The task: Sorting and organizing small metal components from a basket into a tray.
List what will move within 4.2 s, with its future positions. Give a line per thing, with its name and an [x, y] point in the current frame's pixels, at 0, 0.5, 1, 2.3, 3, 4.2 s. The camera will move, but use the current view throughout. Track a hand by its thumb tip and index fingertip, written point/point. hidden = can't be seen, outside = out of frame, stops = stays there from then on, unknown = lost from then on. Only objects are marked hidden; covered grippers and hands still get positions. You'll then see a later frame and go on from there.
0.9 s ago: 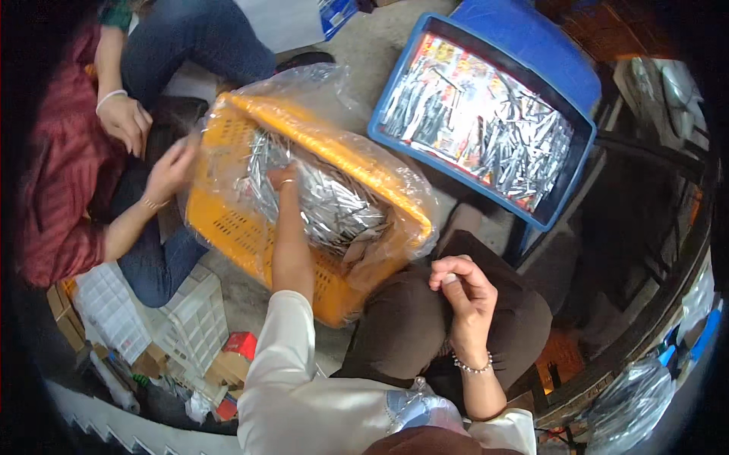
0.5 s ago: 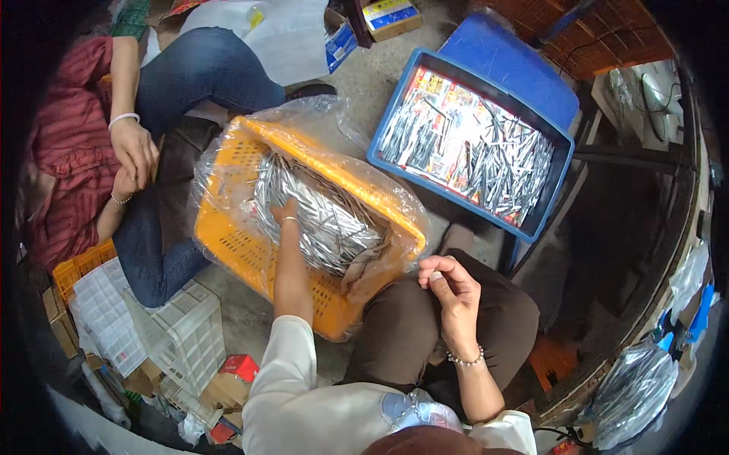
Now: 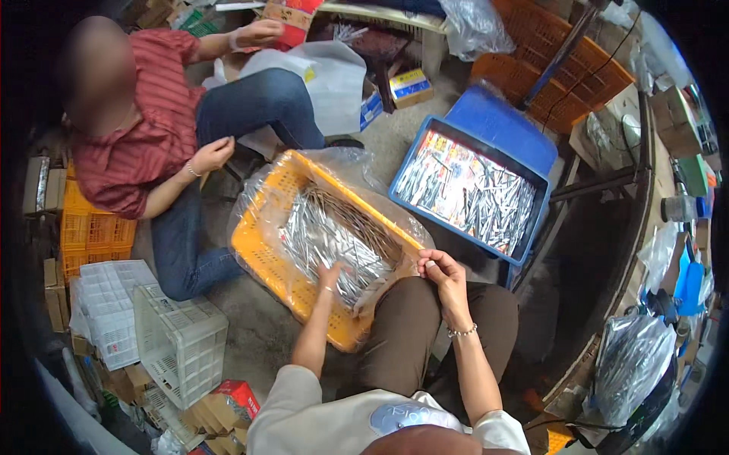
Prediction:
bunch of thin silver metal pieces: hidden hidden [361, 273] [351, 283] [395, 380] [433, 418]
left hand: [349, 261]/[342, 256] [371, 271]/[360, 261] [357, 261]/[356, 263] [351, 259]/[352, 264] [405, 384]/[410, 370] [443, 424]/[448, 418]
right hand: [436, 261]/[429, 254] [440, 273]/[437, 261] [438, 271]/[434, 260] [442, 278]/[436, 265] [416, 363]/[409, 319] [451, 399]/[429, 389]

